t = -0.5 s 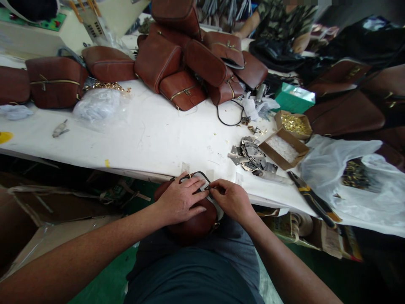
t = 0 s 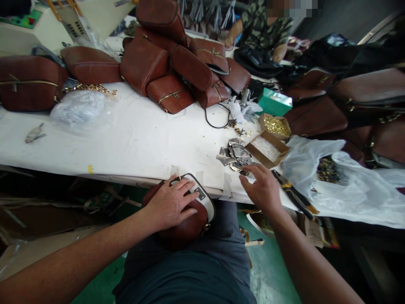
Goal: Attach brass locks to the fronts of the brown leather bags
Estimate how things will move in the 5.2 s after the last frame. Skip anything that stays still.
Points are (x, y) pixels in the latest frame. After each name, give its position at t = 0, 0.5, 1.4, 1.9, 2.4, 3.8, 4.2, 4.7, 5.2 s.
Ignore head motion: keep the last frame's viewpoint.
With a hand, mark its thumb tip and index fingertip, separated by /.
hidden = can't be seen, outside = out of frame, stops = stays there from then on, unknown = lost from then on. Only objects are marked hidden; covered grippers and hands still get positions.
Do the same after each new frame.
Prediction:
brown leather bag: (185, 221) (186, 222) (181, 220) (182, 222) (182, 222) (217, 225) (215, 228) (214, 223) (216, 221)
tape-wrapped metal hand tool: (247, 173) (254, 174) (197, 174) (207, 180) (217, 186) (234, 176) (207, 184) (220, 183) (218, 186)
left hand: (196, 209)/(199, 195) (197, 210)/(199, 195) (195, 208)/(196, 194) (195, 209)/(195, 191) (196, 208)/(195, 190) (201, 207)/(199, 214) (204, 199)/(199, 208) (207, 191)/(203, 201) (209, 193)/(203, 203)
right hand: (240, 176)/(239, 170) (264, 167)/(254, 157) (183, 167)/(190, 177) (201, 167)/(205, 179) (200, 180)/(201, 188) (216, 175)/(222, 186) (203, 171)/(207, 179) (227, 165)/(229, 180) (215, 177)/(217, 190)

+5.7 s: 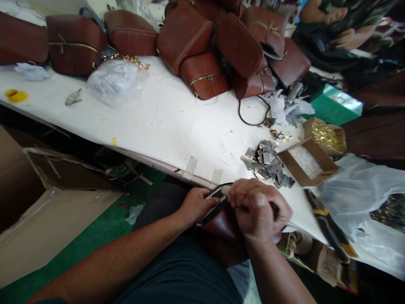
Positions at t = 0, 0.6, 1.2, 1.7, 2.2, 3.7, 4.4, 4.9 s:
brown leather bag: (224, 231) (222, 236) (197, 243) (210, 249) (210, 248) (195, 239) (198, 243) (209, 256)
small metal backing plate: hidden (216, 197) (201, 213) (222, 221) (222, 221) hidden hidden hidden
tape-wrapped metal hand tool: (247, 200) (242, 203) (261, 182) stops
white adhesive tape strip: hidden hidden hidden (290, 247) (296, 252) (291, 279) (300, 287) (310, 279)
left hand: (224, 199)/(215, 205) (223, 204)/(216, 208) (201, 217)/(209, 197) (219, 227)/(227, 221) (217, 223)/(227, 223) (217, 221)/(216, 214) (224, 224)/(217, 215) (225, 227)/(218, 227)
right hand: (252, 191)/(245, 204) (262, 202)/(255, 217) (279, 214)/(282, 206) (310, 245)/(291, 238) (302, 244)/(292, 243) (221, 218)/(222, 224) (229, 225)/(227, 229) (228, 235)/(228, 235)

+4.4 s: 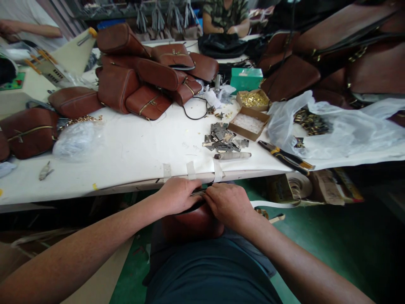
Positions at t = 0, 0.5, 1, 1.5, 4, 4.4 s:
brown leather bag: (192, 221) (203, 225) (195, 217) (194, 218) hidden hidden
brown leather bag: (158, 75) (158, 75) (158, 75) (158, 75) (158, 71) (148, 89)
white adhesive tape strip: (267, 204) (274, 196) (260, 189) (264, 189) hidden hidden
left hand: (203, 196)/(199, 194) (204, 197)/(202, 202) (199, 193)/(193, 197) (194, 204)/(196, 199) unknown
right hand: (207, 195)/(210, 200) (211, 202)/(212, 203) (260, 182)/(261, 195) (266, 173)/(265, 183) (167, 75)/(171, 57) (166, 96)/(159, 92)

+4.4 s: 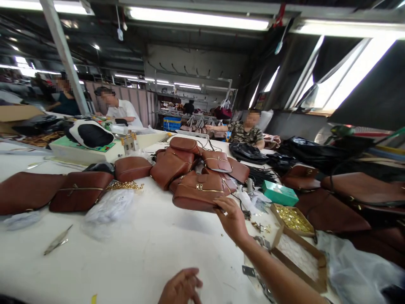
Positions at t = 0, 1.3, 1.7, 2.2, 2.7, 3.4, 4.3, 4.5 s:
brown leather bag: (200, 192) (191, 283) (196, 289) stops
brass lock: hidden (260, 227) (265, 236) outside outside outside outside outside
right hand: (216, 206)/(211, 201) (265, 236)/(259, 224) (268, 247)/(265, 226) outside outside outside outside outside

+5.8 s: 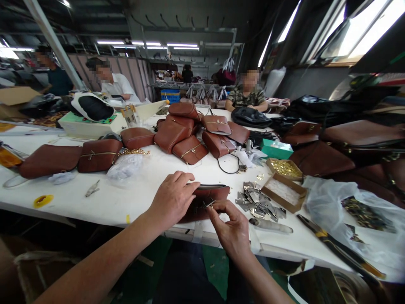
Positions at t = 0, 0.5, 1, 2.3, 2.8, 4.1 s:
left hand: (194, 194)/(199, 186) (191, 199)/(197, 195) (194, 202)/(205, 198) (191, 201)/(203, 198) (192, 203)/(206, 200) (197, 210)/(200, 207)

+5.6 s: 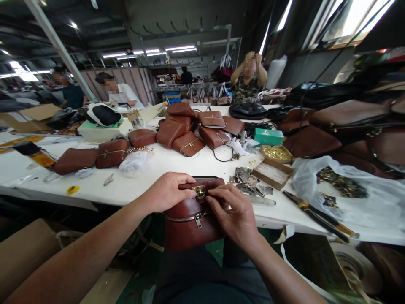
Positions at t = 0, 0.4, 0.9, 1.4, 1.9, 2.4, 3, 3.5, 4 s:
brown leather bag: (192, 215) (198, 233) (203, 225) (206, 221) (211, 229) (214, 199) (213, 215) (211, 225) (211, 220)
brass lock: (201, 193) (206, 202) (210, 199) (212, 198) (218, 197) (223, 198) hidden hidden hidden
left hand: (194, 194)/(198, 190) (202, 204)/(203, 197) (207, 205)/(216, 197) (210, 202)/(219, 194) (215, 202)/(219, 193) (213, 202)/(218, 198) (235, 252)/(245, 246) (221, 225)/(219, 228) (224, 237)/(228, 219)
right hand: (212, 196)/(208, 193) (212, 210)/(211, 211) (212, 201)/(217, 204) (215, 201)/(216, 214) (221, 200)/(218, 217) (226, 202)/(225, 206) (228, 218)/(230, 221) (236, 217)/(233, 221) (233, 213)/(231, 219)

